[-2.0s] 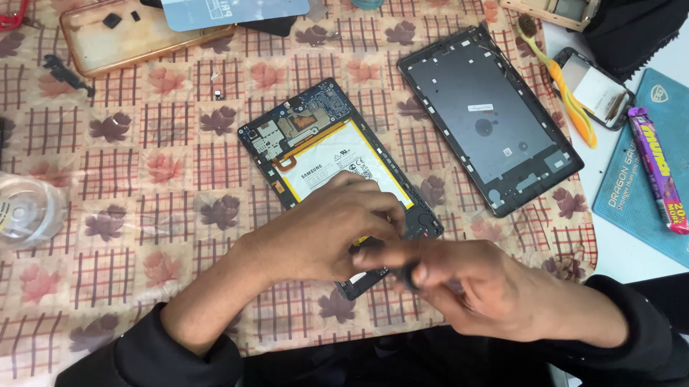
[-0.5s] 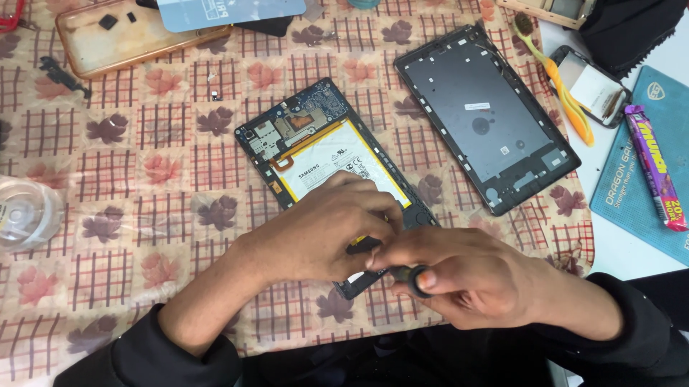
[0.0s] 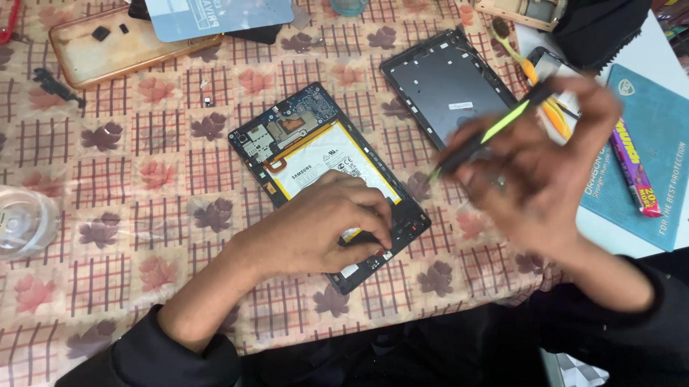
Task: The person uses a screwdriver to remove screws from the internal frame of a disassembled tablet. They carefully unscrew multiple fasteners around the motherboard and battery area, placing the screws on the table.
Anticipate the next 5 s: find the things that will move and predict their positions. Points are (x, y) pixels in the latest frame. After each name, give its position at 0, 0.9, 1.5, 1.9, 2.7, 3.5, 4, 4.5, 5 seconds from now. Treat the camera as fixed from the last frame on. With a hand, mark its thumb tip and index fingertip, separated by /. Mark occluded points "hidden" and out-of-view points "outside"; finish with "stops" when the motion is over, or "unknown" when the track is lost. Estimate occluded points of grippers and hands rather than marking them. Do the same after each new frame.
green and black screwdriver: (490, 132) (508, 105) (429, 184) (424, 191) (420, 196) (423, 195) (425, 199) (431, 232) (426, 241)
left hand: (381, 260)/(383, 251) (378, 242)/(393, 219) (384, 248)/(391, 223) (388, 250)/(394, 235) stops
right hand: (470, 159)/(560, 91) (497, 129)/(557, 64) (426, 206)/(461, 117) (419, 211)/(453, 130) (416, 216)/(443, 138) (418, 216)/(449, 140) (420, 220)/(457, 151) (426, 253)/(460, 204) (421, 265)/(446, 229)

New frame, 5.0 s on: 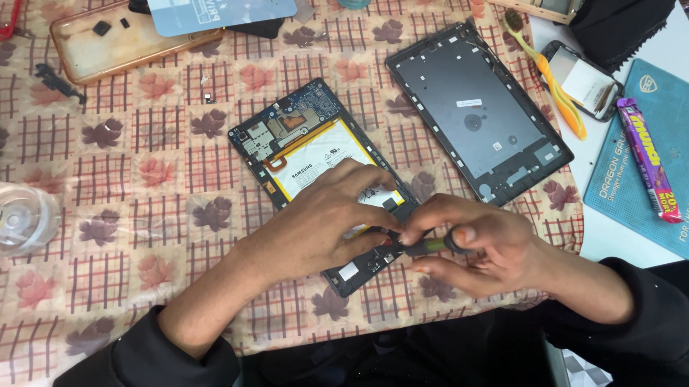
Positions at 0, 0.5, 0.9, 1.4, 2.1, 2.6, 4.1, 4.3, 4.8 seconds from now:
green and black screwdriver: (426, 246) (423, 246) (427, 249) (420, 249) (417, 241) (420, 248) (528, 125) (567, 104) (549, 89)
opened tablet with exposed battery: (329, 185) (327, 185) (327, 185) (328, 185) (329, 185) (329, 187) (317, 220) (315, 223) (305, 220)
left hand: (387, 253)/(397, 238) (387, 253)/(393, 235) (383, 254)/(391, 235) (376, 251)/(390, 230) (382, 253)/(392, 230) (385, 245)/(391, 226) (381, 304)/(378, 289) (397, 262)/(398, 253) (296, 270)/(336, 174)
right hand: (421, 270)/(446, 236) (430, 270)/(435, 238) (415, 280)/(442, 233) (425, 269)/(447, 238) (423, 266)/(435, 226) (402, 282)/(430, 238) (512, 142)/(625, 80) (547, 121)/outside (536, 109)/(640, 57)

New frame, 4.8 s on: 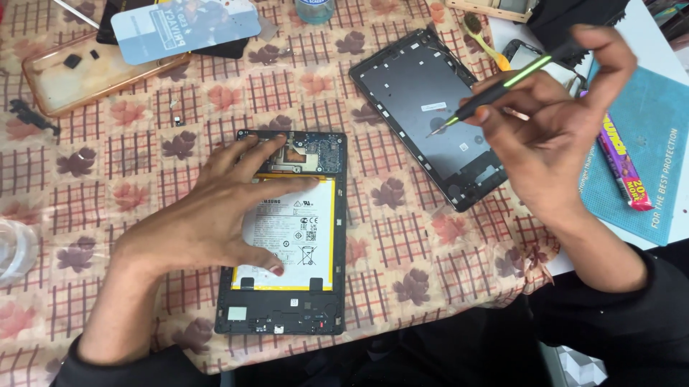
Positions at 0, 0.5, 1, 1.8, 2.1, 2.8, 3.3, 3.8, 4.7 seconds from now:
green and black screwdriver: (504, 87) (449, 39) (447, 48) (438, 76) (435, 78) (434, 79) (434, 80) (433, 77) (428, 87)
opened tablet with exposed battery: (285, 229) (323, 217) (329, 212) (323, 208) (323, 208) (323, 208) (323, 208) (323, 208) (329, 205)
left hand: (279, 279)/(315, 182) (335, 249)/(340, 160) (337, 213)/(341, 158) (368, 259)/(368, 240) (367, 254)/(366, 238) (365, 240)/(360, 231) (372, 232)/(364, 227) (384, 239)/(372, 237) (267, 136)/(272, 122)
right hand: (498, 107)/(578, 53) (444, 66)/outside (438, 69)/(507, 7) (430, 94)/(504, 6) (432, 89)/(525, 1) (432, 91)/(515, 7) (434, 91)/(517, 7) (430, 90)/(499, 5) (429, 105)/(475, 42)

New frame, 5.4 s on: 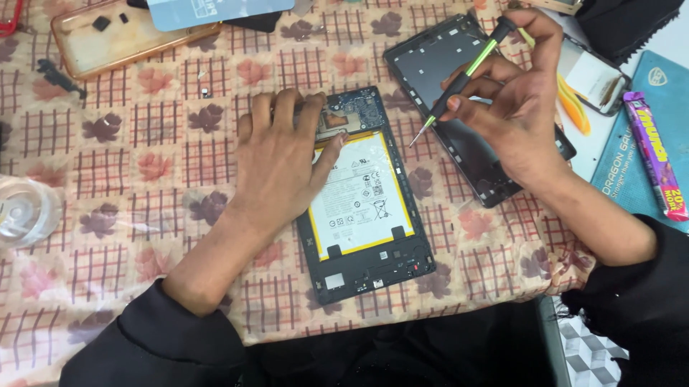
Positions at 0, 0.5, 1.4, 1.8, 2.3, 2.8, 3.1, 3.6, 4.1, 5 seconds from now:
green and black screwdriver: (461, 82) (461, 85) (433, 140) (427, 145) (418, 158) (419, 153) (437, 121) stops
opened tablet with exposed battery: (354, 193) (335, 217) (332, 258) (340, 263) stops
left hand: (339, 144)/(316, 100) (356, 181)/(352, 109) (352, 206)/(391, 133) (368, 197)/(399, 145) (383, 208)/(392, 166) (383, 206)/(395, 166) (377, 197)/(386, 180) (377, 200)/(385, 178) (377, 202)/(388, 181) (369, 206)/(392, 186)
right hand: (449, 100)/(509, 30) (451, 103)/(508, 24) (435, 160)/(456, 73) (429, 163)/(451, 76) (422, 177)/(441, 96) (423, 171)/(440, 88) (437, 140)/(473, 62) stops

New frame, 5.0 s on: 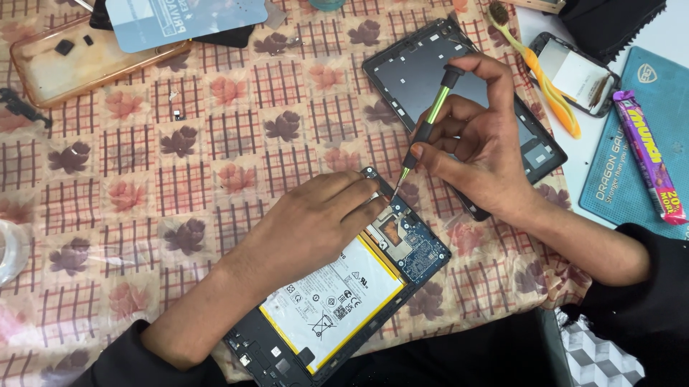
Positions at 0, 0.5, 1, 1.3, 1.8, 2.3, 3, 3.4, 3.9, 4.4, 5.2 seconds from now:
green and black screwdriver: (423, 133) (422, 135) (422, 137) (422, 136) (429, 151) (435, 149) (438, 126) (464, 146) (453, 152) (455, 167) (442, 167)
right hand: (418, 148)/(455, 70) (419, 148)/(458, 74) (417, 152)/(461, 77) (415, 153)/(461, 78) (432, 167)/(476, 93) (435, 170)/(487, 100) (434, 142)/(482, 64) (445, 122)/(470, 61) (445, 129)/(455, 95) (450, 188)/(469, 121) (443, 185)/(449, 107)

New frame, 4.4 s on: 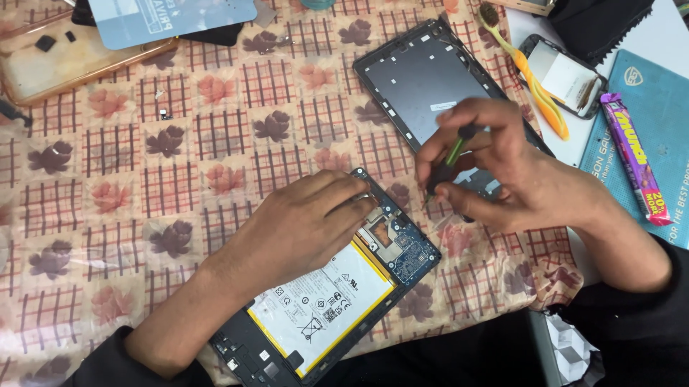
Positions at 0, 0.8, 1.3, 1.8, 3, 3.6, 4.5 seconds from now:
green and black screwdriver: (447, 164) (433, 165) (422, 132) (416, 133) (418, 135) (407, 167) (389, 182)
left hand: (356, 229)/(367, 204) (356, 227)/(365, 203) (358, 227)/(366, 204) (347, 225)/(360, 203) (356, 223)/(364, 204) (360, 226)/(366, 210) (347, 211)/(361, 190)
right hand: (442, 185)/(459, 118) (434, 183)/(439, 104) (419, 146)/(457, 67) (416, 150)/(453, 67) (417, 149)/(451, 65) (401, 184)/(431, 125) (403, 188)/(418, 151)

